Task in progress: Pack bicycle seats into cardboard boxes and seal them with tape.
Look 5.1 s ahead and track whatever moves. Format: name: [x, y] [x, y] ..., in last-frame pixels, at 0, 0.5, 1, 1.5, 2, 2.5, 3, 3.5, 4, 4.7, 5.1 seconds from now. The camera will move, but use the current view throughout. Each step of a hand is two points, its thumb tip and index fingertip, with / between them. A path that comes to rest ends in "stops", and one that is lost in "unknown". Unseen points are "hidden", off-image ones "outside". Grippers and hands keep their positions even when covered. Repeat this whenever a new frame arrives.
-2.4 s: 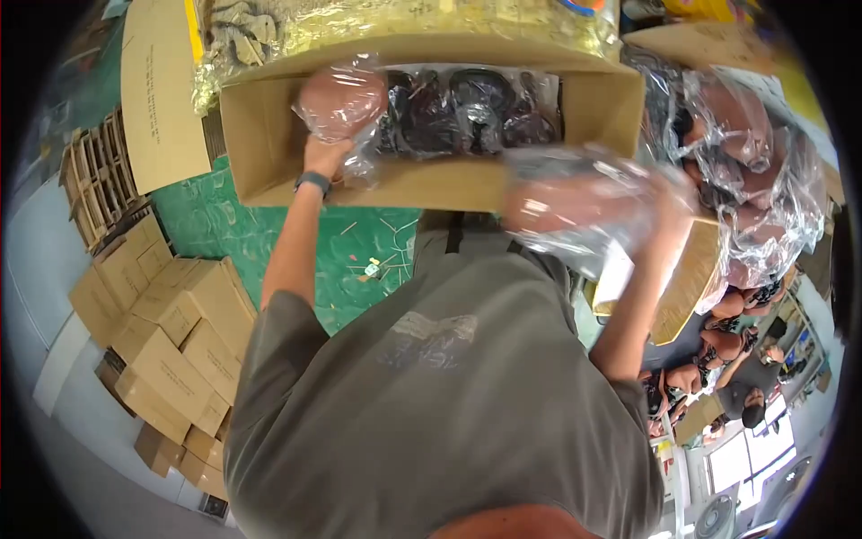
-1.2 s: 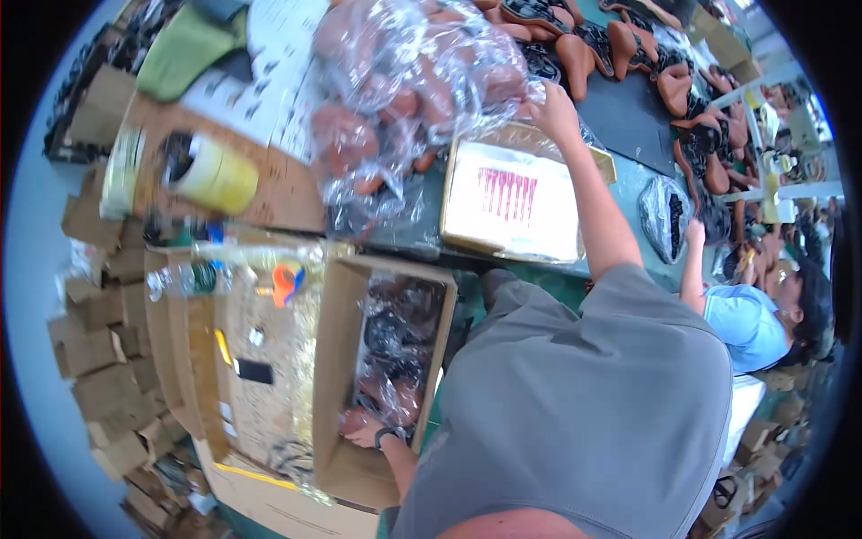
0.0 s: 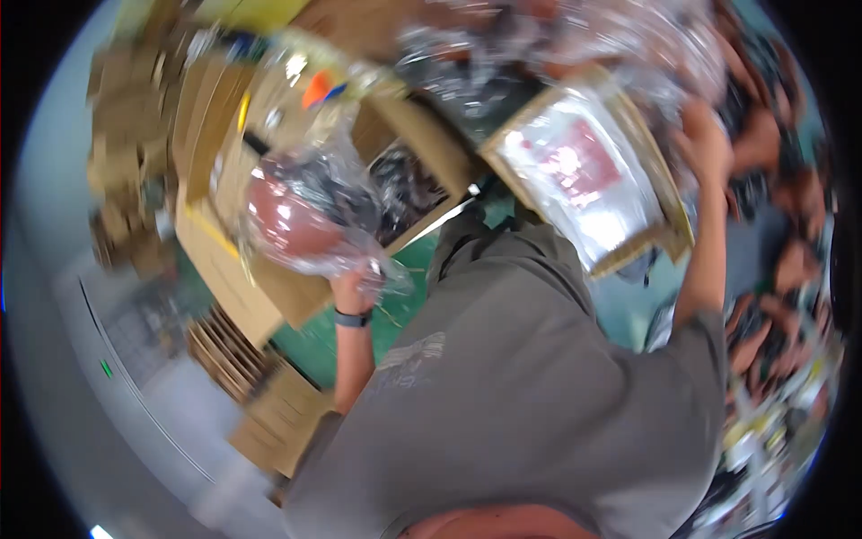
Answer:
brown bicycle seat in plastic bag: [307, 216] [360, 206] [369, 209] [342, 210] [342, 210] [342, 210] [342, 210] hidden hidden hidden hidden
brown bicycle seat in plastic bag: [663, 101] [409, 200] [388, 208] [394, 205] [384, 201] [384, 201] [384, 201] hidden hidden hidden hidden
brown bicycle seat in plastic bag: hidden hidden hidden outside [509, 104] [434, 139] [393, 167] stops
white foam sheet: hidden hidden hidden hidden hidden hidden [550, 441] [550, 441] [548, 451] [361, 196] [360, 210]
brown bicycle seat in plastic bag: hidden hidden hidden hidden hidden hidden hidden hidden hidden [543, 67] [561, 53]
left hand: [357, 263]/[350, 241] [379, 224]/[382, 221] [397, 215]/[384, 218] [374, 203]/[351, 200] [363, 256]/[352, 249] [340, 295]/[329, 285] [349, 280]/[349, 263] [471, 389]/[485, 391] [465, 411]/[487, 405] [294, 264]/[299, 261] [293, 274]/[267, 274]
right hand: [680, 127]/[690, 104] [368, 162]/[380, 122] [364, 192]/[364, 178] outside [485, 199]/[492, 155] [430, 168]/[438, 131] [306, 282]/[304, 251] [505, 443]/[525, 466] [497, 455]/[504, 456] [372, 223]/[356, 198] [485, 65]/[565, 58]

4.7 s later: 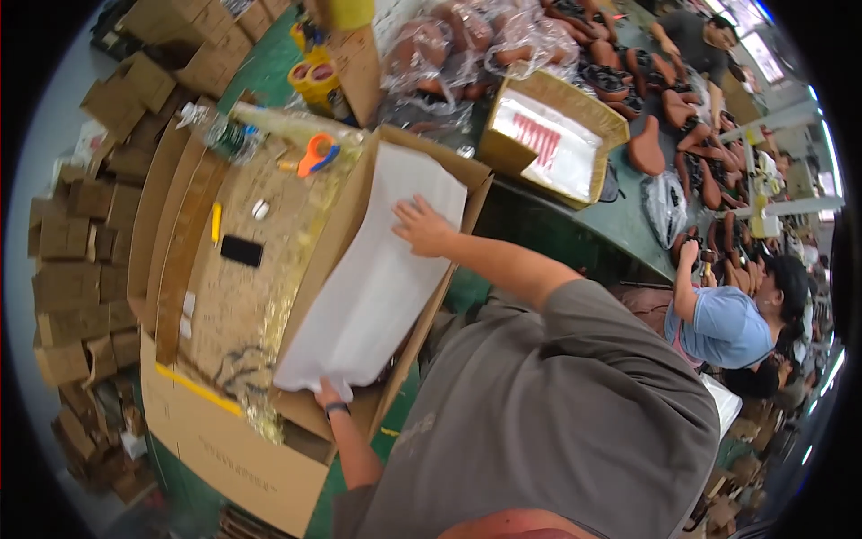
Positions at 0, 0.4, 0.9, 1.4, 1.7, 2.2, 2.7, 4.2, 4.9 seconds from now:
white foam sheet: [370, 276] [374, 292] [394, 251] stops
brown bicycle seat in plastic bag: [515, 49] [520, 37] [549, 36] [427, 111] [354, 242] [349, 392] [351, 367] hidden [346, 369]
brown bicycle seat in plastic bag: hidden [563, 39] [563, 39] [560, 49] [575, 46] [358, 309] [349, 329] stops
brown bicycle seat in plastic bag: hidden hidden hidden hidden hidden hidden hidden [481, 71] [406, 300]
brown bicycle seat in plastic bag: hidden hidden hidden hidden hidden hidden hidden [614, 84] [388, 233]
left hand: [322, 372]/[324, 371] [332, 369]/[298, 379] [516, 71]/[493, 65] [435, 127]/[438, 129] [416, 239]/[393, 243] [331, 383]/[331, 378] [345, 369]/[323, 363] [512, 88]/[507, 87] [366, 290]/[357, 285]
right hand: [417, 248]/[395, 226] [487, 55]/[524, 38] [554, 69]/[553, 53] [537, 59]/[572, 49] [594, 73]/[590, 74] [391, 306]/[383, 310] [403, 282]/[383, 273] [635, 108]/[632, 105] [415, 261]/[399, 231]

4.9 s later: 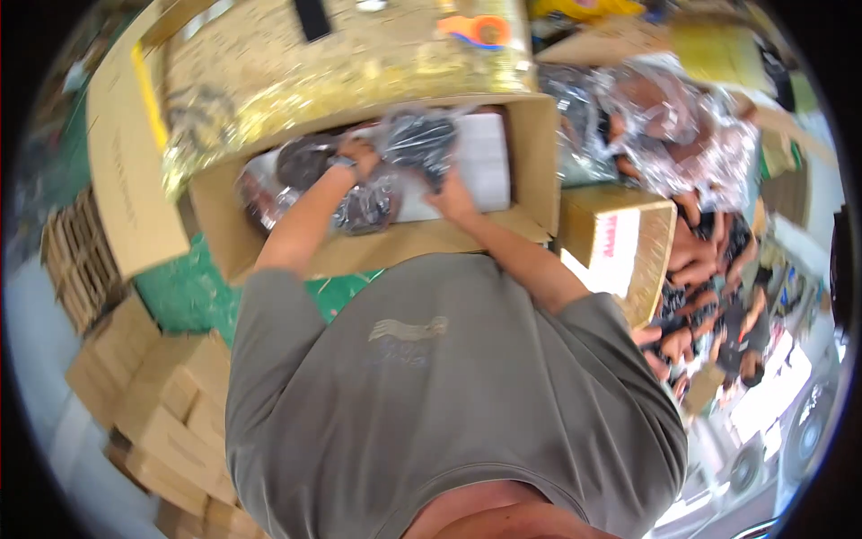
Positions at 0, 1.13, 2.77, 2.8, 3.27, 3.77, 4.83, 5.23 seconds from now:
brown bicycle seat in plastic bag: [366, 195] [343, 193] [343, 193] [343, 193] hidden hidden hidden hidden
brown bicycle seat in plastic bag: [420, 146] [401, 155] [401, 155] [401, 155] hidden hidden hidden hidden
brown bicycle seat in plastic bag: hidden [679, 242] [427, 197] [427, 197] hidden hidden hidden hidden
long cardboard box: [377, 182] [377, 182] [356, 177] [365, 172] [372, 147] [362, 171] [375, 192] [370, 216]
orange and blue tape dispenser: [478, 31] [478, 31] [478, 31] [478, 31] [478, 31] [478, 31] [479, 41] [358, 151]
used-up tape roll: [492, 30] [492, 30] [492, 30] [492, 30] [492, 30] [492, 30] [494, 46] [355, 167]
left hand: [350, 160]/[348, 147] [612, 273]/[628, 206] [275, 270]/[264, 228] [275, 266]/[260, 223] [368, 189]/[359, 158] [355, 206]/[348, 180] [332, 216]/[339, 148] [341, 246]/[346, 196]
right hand: [410, 199]/[429, 162] [698, 298]/[721, 216] [447, 227]/[460, 212] [450, 233]/[464, 210] [440, 165]/[477, 130] [365, 167]/[361, 127] [470, 69]/[477, 67] [351, 143]/[372, 124]

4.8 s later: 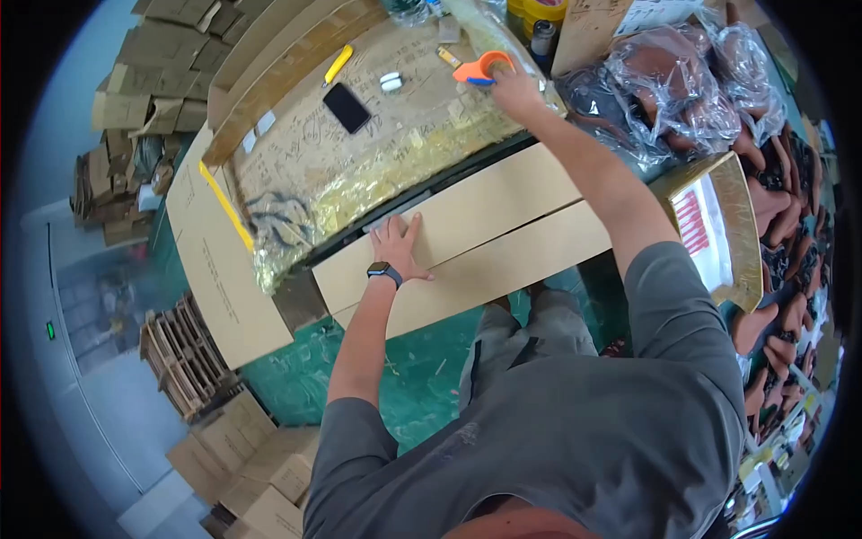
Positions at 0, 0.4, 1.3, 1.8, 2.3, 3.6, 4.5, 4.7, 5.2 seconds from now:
long cardboard box: [465, 249] [462, 278] [455, 247] [449, 275] stops
orange and blue tape dispenser: [485, 69] [427, 212] [472, 307] [441, 361] [357, 383] [555, 286] [609, 257] [655, 272] [635, 333]
used-up tape roll: [497, 66] [432, 222] [440, 322] [444, 373] hidden hidden [615, 266] [658, 288] [612, 448]
left hand: [427, 281]/[411, 215] [443, 307]/[432, 257] [428, 254]/[416, 214] [401, 287]/[375, 274] [353, 375]/[366, 356] [485, 264]/[451, 249] [540, 252]/[510, 227] [638, 306]/[651, 255] [555, 431]/[585, 391]
right hand: [493, 98]/[497, 93] [417, 205]/[431, 182] [471, 311]/[481, 299] [444, 355]/[452, 339] [390, 392]/[360, 378] [574, 299]/[560, 283] [618, 249]/[604, 252] [669, 275]/[649, 263] [651, 346]/[642, 322]

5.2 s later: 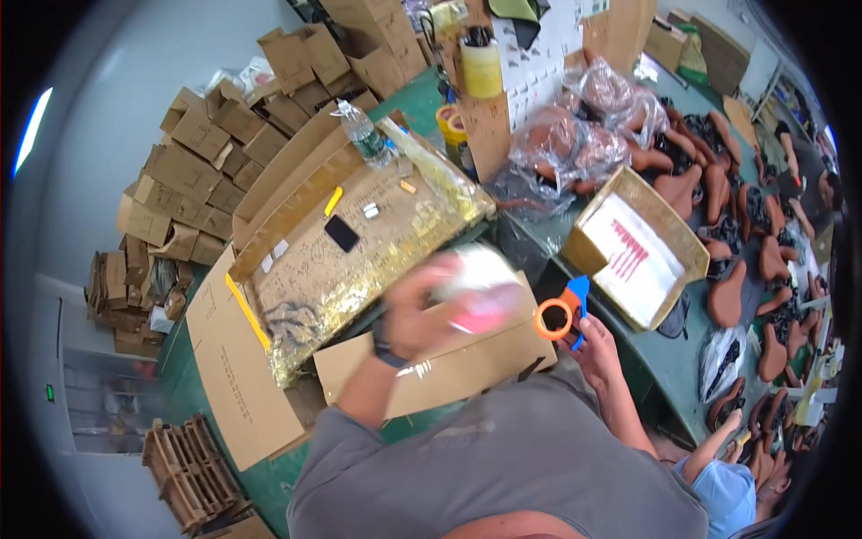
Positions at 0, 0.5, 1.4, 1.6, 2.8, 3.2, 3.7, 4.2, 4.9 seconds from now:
orange and blue tape dispenser: [563, 313] [530, 321] hidden hidden hidden outside [534, 303] [532, 320] [524, 309]
yellow tape roll: hidden [435, 134] [437, 110] [446, 110] [438, 104] [406, 224] [370, 457] [435, 474] [548, 312]
left hand: [445, 302]/[430, 248] [437, 285]/[428, 266] [456, 124]/[458, 122] [473, 120]/[474, 119] [443, 126]/[427, 113] [429, 280]/[395, 255] [417, 437]/[386, 392] [411, 467]/[421, 460] [541, 356]/[530, 321]
right hand: [586, 321]/[577, 313] [548, 322]/[547, 305] outside outside outside outside [548, 300]/[544, 294] [549, 337]/[547, 308] [548, 322]/[533, 308]

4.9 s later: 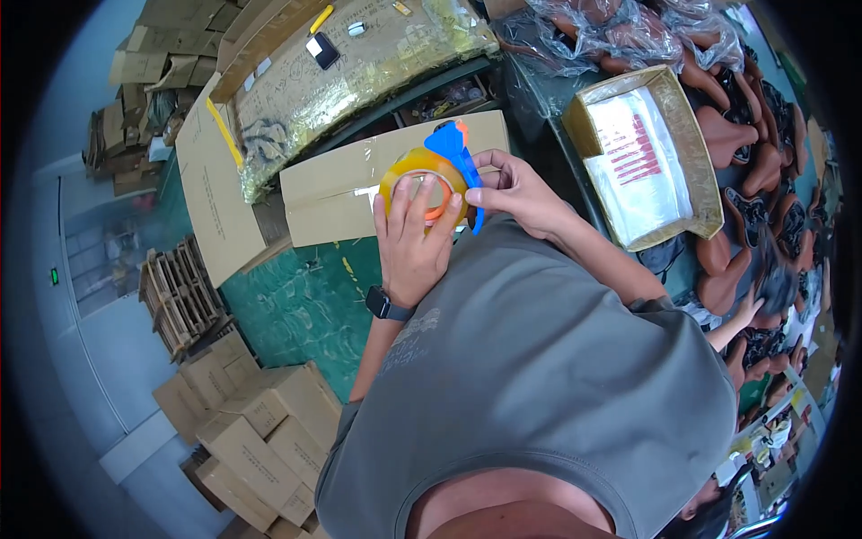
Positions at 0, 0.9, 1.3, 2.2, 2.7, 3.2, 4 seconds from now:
orange and blue tape dispenser: [448, 171] [496, 242] [489, 236] [486, 199] [473, 191] [485, 193] [511, 171]
yellow tape roll: [423, 193] [445, 244] [440, 239] [442, 184] [457, 171] [458, 174] [472, 158]
left hand: [456, 232]/[444, 188] [487, 199]/[477, 150] [481, 196]/[476, 146] [439, 139]/[417, 102] [449, 123]/[447, 118] [454, 142]/[449, 132] [476, 177]/[475, 171]
right hand: [468, 197]/[466, 173] [485, 152]/[464, 175] [480, 155]/[462, 175] [494, 168]/[493, 120] [516, 165]/[514, 124] [504, 160]/[510, 120] [489, 138]/[496, 105]

